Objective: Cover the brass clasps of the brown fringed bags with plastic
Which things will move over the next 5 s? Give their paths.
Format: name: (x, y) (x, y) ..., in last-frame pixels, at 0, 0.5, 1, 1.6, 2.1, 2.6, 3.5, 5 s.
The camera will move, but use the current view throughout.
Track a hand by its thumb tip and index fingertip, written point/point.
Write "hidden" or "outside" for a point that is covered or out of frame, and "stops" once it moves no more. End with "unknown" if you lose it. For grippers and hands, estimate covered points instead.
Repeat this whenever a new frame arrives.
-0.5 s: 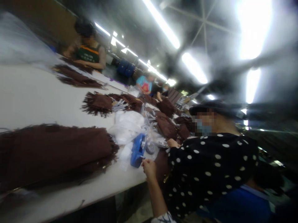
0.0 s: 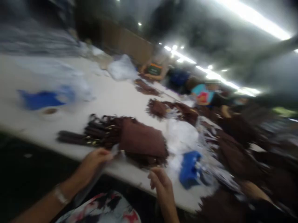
clear plastic sleeve: hidden (102, 159) (95, 167) (94, 170) (100, 165) (104, 161) (90, 178) (85, 182)
right hand: (150, 172)/(149, 171) (110, 159)/(106, 159) (112, 157)/(105, 157) (110, 155)/(109, 154) (109, 157)/(112, 161) (109, 157)/(106, 162) (108, 155)/(106, 164) (107, 157)/(104, 161)

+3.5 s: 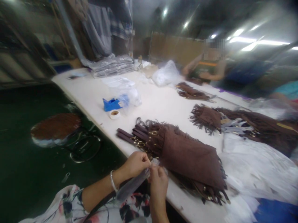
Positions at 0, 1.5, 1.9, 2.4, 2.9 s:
clear plastic sleeve: (139, 180) (135, 181) (140, 173) (154, 164) (153, 166)
left hand: (150, 164)/(148, 166) (150, 172)/(151, 171) (153, 164)/(155, 165) (154, 164)/(155, 159) (156, 164)/(156, 160)
right hand: (154, 163)/(151, 171) (154, 166)/(149, 167) (160, 172)/(161, 166) (156, 166)/(160, 169) (156, 159)/(155, 161)

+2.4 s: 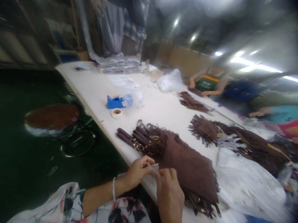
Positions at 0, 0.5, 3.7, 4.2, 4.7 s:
brown fringed suede bag: (189, 166) (189, 166) hidden (246, 166) hidden
clear plastic sleeve: (154, 169) (153, 171) hidden (238, 205) hidden
right hand: (157, 172)/(159, 175) (157, 165)/(156, 167) unknown

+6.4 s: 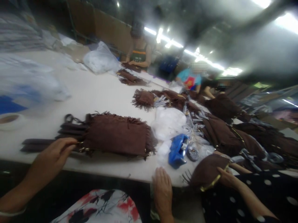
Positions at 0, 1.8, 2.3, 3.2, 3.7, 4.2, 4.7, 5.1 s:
clear plastic sleeve: hidden (106, 183) (76, 178) (53, 176) (55, 176) (55, 176) (62, 174) (65, 173)
left hand: (74, 146)/(77, 142) (96, 183)/(94, 195) (71, 180)/(70, 184) (47, 174)/(60, 171) (48, 174)/(61, 169) (48, 178)/(58, 169) (52, 180)/(62, 169) (57, 173)/(69, 168)
right hand: (154, 179)/(156, 169) (116, 176)/(120, 170) (87, 163)/(94, 159) (70, 157)/(78, 157) (70, 157)/(79, 157) (71, 156)/(79, 157) (71, 158)/(81, 158) (74, 157)/(83, 157)

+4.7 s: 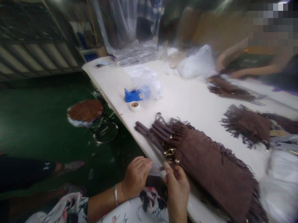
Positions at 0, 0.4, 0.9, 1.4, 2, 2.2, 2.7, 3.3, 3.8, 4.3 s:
clear plastic sleeve: (155, 170) (157, 170) (155, 172) (156, 174) (160, 174) stops
left hand: (149, 169)/(155, 164) (152, 166)/(157, 166) (152, 168)/(157, 169) (155, 168)/(153, 169) (161, 173)/(159, 174) (160, 172)/(158, 173) (155, 172)/(154, 174) (156, 171)/(155, 174) (155, 171)/(155, 174) (158, 173)/(158, 176)
right hand: (166, 163)/(168, 165) (168, 165)/(169, 166) (168, 165)/(169, 166) (169, 166)/(168, 165) (170, 167)/(169, 168) (170, 167)/(169, 168) (172, 166)/(171, 168) (173, 165)/(172, 169) (172, 165)/(171, 169) (170, 166)/(169, 167)

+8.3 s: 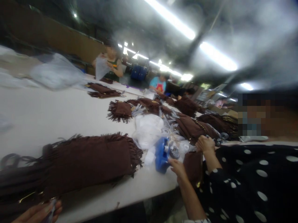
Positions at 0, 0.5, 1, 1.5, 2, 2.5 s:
clear plastic sleeve: hidden hidden outside outside (38, 214) (31, 217)
right hand: (169, 158)/(169, 162) (167, 167)/(170, 173) unknown

